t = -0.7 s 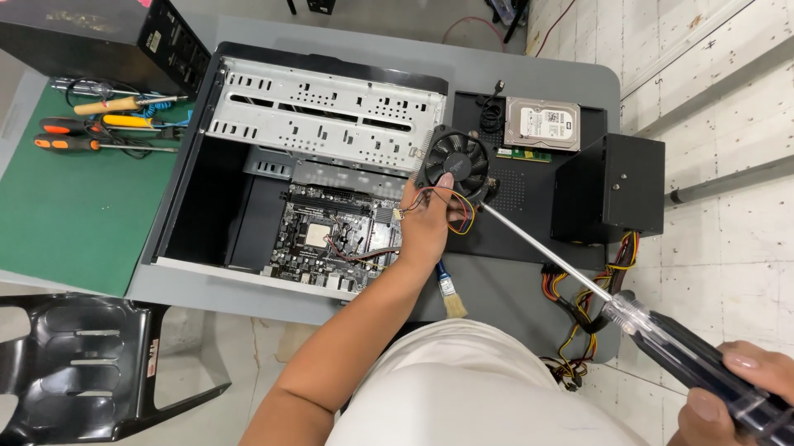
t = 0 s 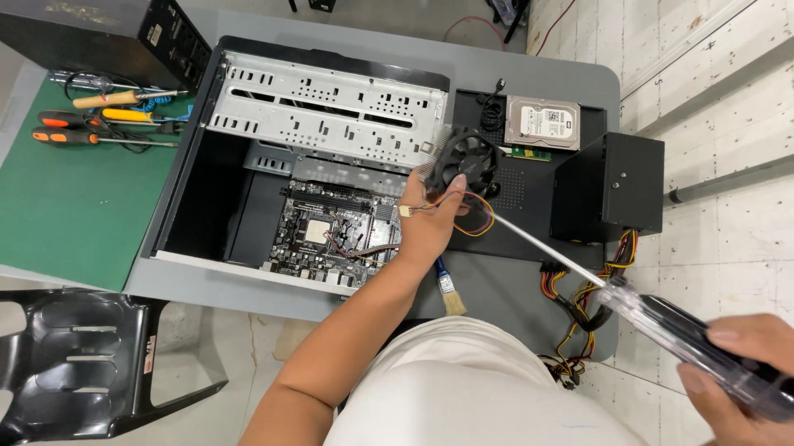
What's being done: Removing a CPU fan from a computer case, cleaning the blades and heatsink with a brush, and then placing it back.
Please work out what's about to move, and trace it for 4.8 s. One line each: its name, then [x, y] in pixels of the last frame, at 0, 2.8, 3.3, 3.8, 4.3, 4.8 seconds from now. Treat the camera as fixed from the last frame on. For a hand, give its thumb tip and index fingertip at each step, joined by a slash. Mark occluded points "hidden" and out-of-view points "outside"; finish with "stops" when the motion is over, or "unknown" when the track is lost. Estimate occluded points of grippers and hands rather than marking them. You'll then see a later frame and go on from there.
black CPU fan with heatsink: [464, 162] [250, 178] [249, 200] [246, 210] [263, 209] [271, 203]
long screwdriver with clear and black handle: [627, 301] [226, 247] [389, 206] [408, 219] [426, 229] [403, 221]
left hand: [459, 179]/[445, 175] [249, 159]/[229, 186] [241, 180]/[264, 180] [263, 192]/[233, 215] [268, 188]/[259, 195] [265, 182]/[268, 179]
right hand: [678, 371]/[715, 338] [203, 310]/[254, 277] [442, 208]/[436, 180] unknown

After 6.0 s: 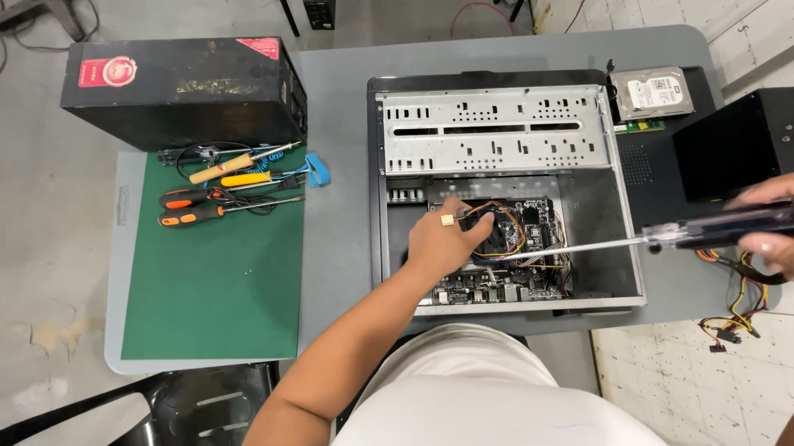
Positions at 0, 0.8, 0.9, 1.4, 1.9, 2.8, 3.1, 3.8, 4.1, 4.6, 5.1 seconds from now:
black CPU fan with heatsink: [484, 234] [480, 244] [483, 245] [476, 217] [507, 226] [462, 230] [456, 230] [480, 249] [478, 254] [492, 254] [491, 253]
long screwdriver with clear and black handle: [648, 239] [627, 296] [624, 304] [737, 259] [663, 189] [651, 195] stops
bundle of thin case wires: [538, 259] [538, 259] [538, 259] [538, 259] [538, 259] [522, 250] [526, 229] [520, 215] stops
left hand: [489, 217]/[464, 214] [489, 233]/[465, 217] [491, 236]/[467, 218] [467, 210]/[450, 193] [495, 234]/[474, 213] [457, 230]/[434, 212] [455, 225]/[438, 216] [475, 239]/[439, 246] [465, 236]/[451, 241] [475, 273]/[488, 229] [462, 279]/[472, 236]
right hand: [744, 237]/[737, 203] [667, 299]/[662, 306] [665, 306]/[656, 316] [785, 294]/[748, 315] [660, 224]/[682, 212] [514, 271]/[498, 275] [528, 254]/[521, 254] [503, 273]/[493, 222] [503, 279]/[489, 231] [510, 256]/[513, 246] [516, 271]/[516, 257]

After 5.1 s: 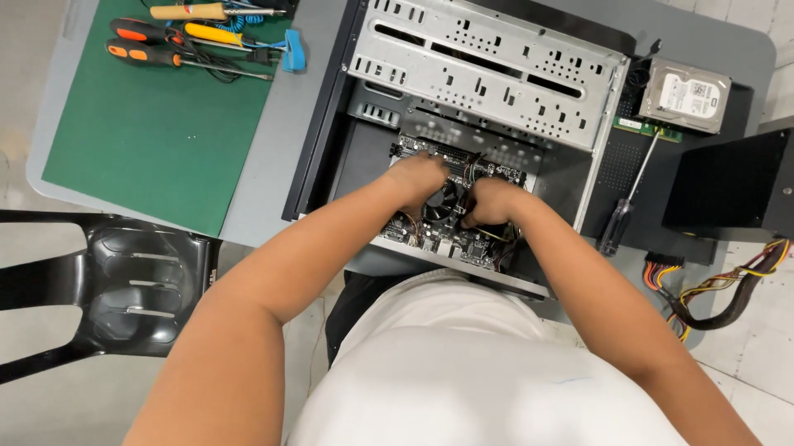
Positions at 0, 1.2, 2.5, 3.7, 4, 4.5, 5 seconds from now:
black CPU fan with heatsink: [448, 202] [442, 197] [432, 195] [438, 193] [438, 195] [447, 193] [446, 197]
left hand: [410, 217]/[437, 178] [420, 218]/[428, 179] [411, 201]/[400, 178] [409, 211]/[441, 164] [405, 208]/[441, 165] [417, 212]/[450, 162] [418, 215]/[445, 163]
right hand: [462, 226]/[471, 214] [463, 214]/[473, 214] [456, 203]/[471, 203] [450, 206]/[468, 211] [457, 210]/[468, 207] [470, 209]/[484, 207] [478, 207]/[485, 213]

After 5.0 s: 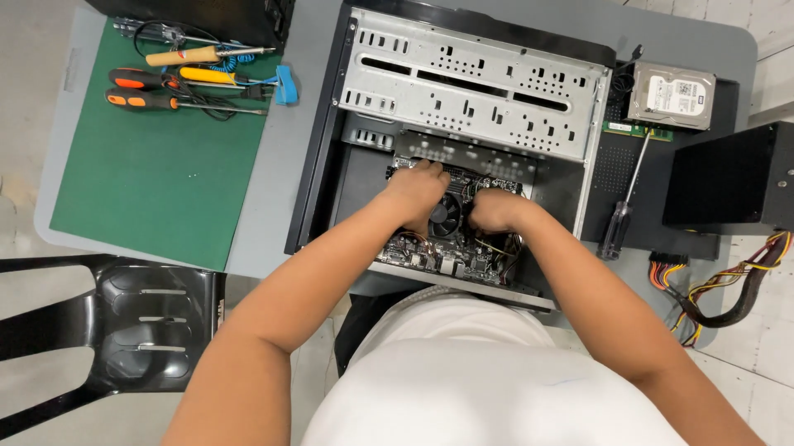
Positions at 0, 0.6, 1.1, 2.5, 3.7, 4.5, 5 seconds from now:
black CPU fan with heatsink: [443, 214] [440, 216] [437, 214] [424, 216] stops
left hand: [417, 234]/[439, 182] [415, 220]/[438, 185] [409, 228]/[433, 185] [399, 204]/[398, 190] [403, 206]/[405, 200] [403, 216]/[398, 205] [402, 214]/[408, 200]
right hand: [475, 222]/[482, 227] [469, 224]/[481, 226] [468, 228]/[475, 232] [436, 246]/[431, 189] [458, 246]/[464, 218] [438, 247]/[434, 187] [441, 249]/[440, 190]

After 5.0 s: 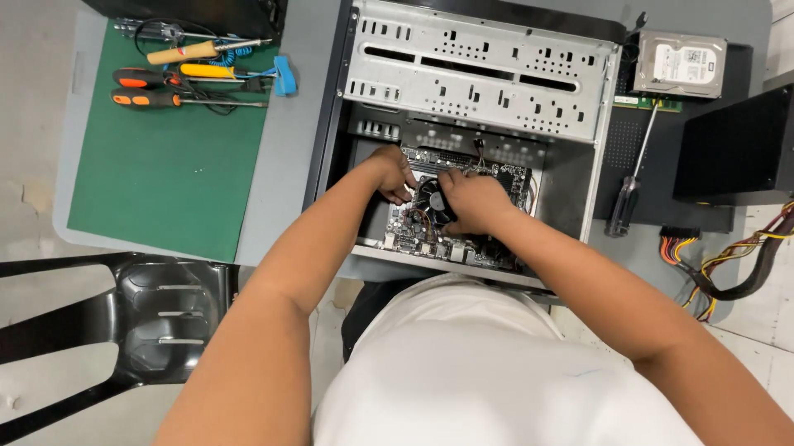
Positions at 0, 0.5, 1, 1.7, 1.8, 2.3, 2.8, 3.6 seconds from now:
bundle of thin case wires: [480, 157] [480, 157] [480, 157] [480, 157] [480, 157] [480, 157] [476, 182] [490, 160]
right hand: [449, 235]/[445, 176] [449, 235]/[451, 184] [450, 235]/[451, 184] [450, 235]/[453, 184] [450, 235]/[454, 183] [451, 236]/[453, 183] [468, 217]/[470, 171] [474, 183]/[495, 148]

